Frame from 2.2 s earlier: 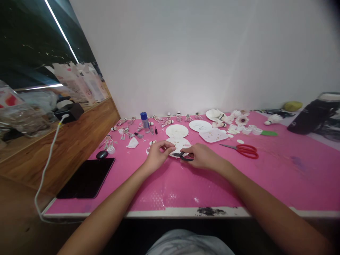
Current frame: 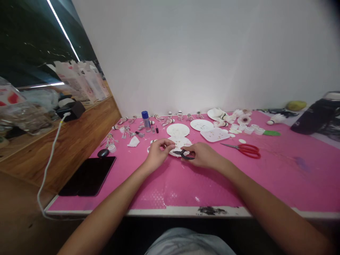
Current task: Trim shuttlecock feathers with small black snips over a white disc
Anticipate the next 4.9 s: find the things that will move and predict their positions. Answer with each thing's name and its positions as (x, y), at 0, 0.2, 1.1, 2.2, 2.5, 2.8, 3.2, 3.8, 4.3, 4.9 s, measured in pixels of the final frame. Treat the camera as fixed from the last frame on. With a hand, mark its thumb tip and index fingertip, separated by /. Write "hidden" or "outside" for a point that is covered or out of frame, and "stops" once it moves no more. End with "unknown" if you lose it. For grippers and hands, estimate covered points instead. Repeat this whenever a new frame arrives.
right hand: (183, 160)/(181, 155) (182, 160)/(182, 156) (182, 159)/(181, 149) (181, 162)/(178, 155) (181, 164)/(179, 156) (181, 161)/(180, 156) (180, 161)/(178, 151) (180, 162)/(177, 151) (181, 164)/(176, 153) (182, 167)/(177, 158)

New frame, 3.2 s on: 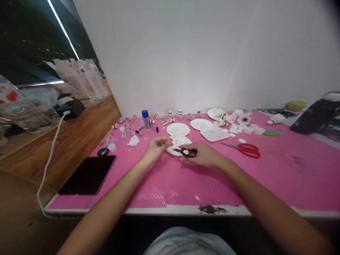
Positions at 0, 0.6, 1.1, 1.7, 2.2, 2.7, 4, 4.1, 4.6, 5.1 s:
small white feather piece: (172, 142) (172, 144) (173, 145) stops
left hand: (174, 141)/(171, 142) (173, 143)/(172, 143) (173, 144)/(172, 145) (177, 148)/(173, 148) (174, 145)/(171, 145) stops
right hand: (181, 160)/(178, 150) (181, 161)/(177, 150) (181, 163)/(176, 152) (182, 166)/(178, 157) (180, 162)/(176, 152) (180, 161)/(177, 152) (181, 161)/(180, 157) stops

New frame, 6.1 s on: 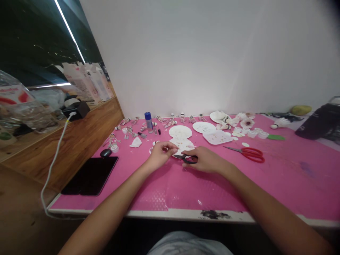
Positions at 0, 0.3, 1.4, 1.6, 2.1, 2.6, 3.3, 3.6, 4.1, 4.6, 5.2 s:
small black snips: (185, 158) (185, 158) (186, 158) (186, 157) (190, 147) (191, 144) (188, 149) stops
right hand: (184, 165)/(185, 163) (184, 165)/(185, 162) (184, 165)/(184, 162) (184, 164)/(183, 161) (189, 153)/(185, 147) (188, 146)/(186, 138) (186, 152)/(182, 142) (187, 153)/(182, 142) (188, 154)/(181, 148) (185, 153)/(181, 146) (184, 153)/(181, 146)

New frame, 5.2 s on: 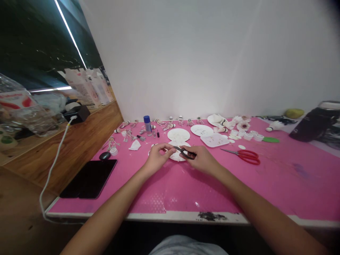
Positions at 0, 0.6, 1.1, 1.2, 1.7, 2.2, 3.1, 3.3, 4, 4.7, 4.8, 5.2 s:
small black snips: (185, 152) (185, 153) (185, 153) (185, 154) (186, 153) (185, 153) (185, 154) (185, 154) (183, 154) (184, 157) (184, 157) (184, 160)
right hand: (182, 156)/(179, 148) (180, 156)/(178, 150) (181, 156)/(178, 151) (181, 156)/(178, 151) (180, 157)/(179, 152) (180, 157)/(179, 151) (180, 157)/(180, 158) (180, 157)/(179, 158) (177, 156)/(176, 162) (179, 153)/(175, 162) (179, 154)/(175, 163) (178, 155)/(174, 166)

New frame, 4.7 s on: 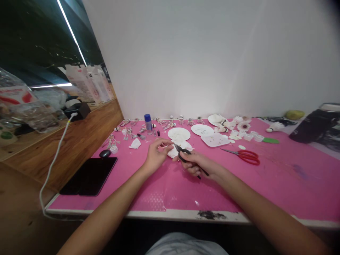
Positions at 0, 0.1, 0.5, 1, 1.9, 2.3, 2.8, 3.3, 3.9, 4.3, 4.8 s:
right hand: (180, 152)/(175, 161) (180, 153)/(175, 162) (179, 154)/(174, 165) (180, 153)/(174, 167) (178, 155)/(175, 147) (178, 155)/(175, 149) (177, 155)/(174, 150) (177, 154)/(174, 152) (178, 153)/(175, 149) (179, 154)/(177, 150) (181, 155)/(179, 148)

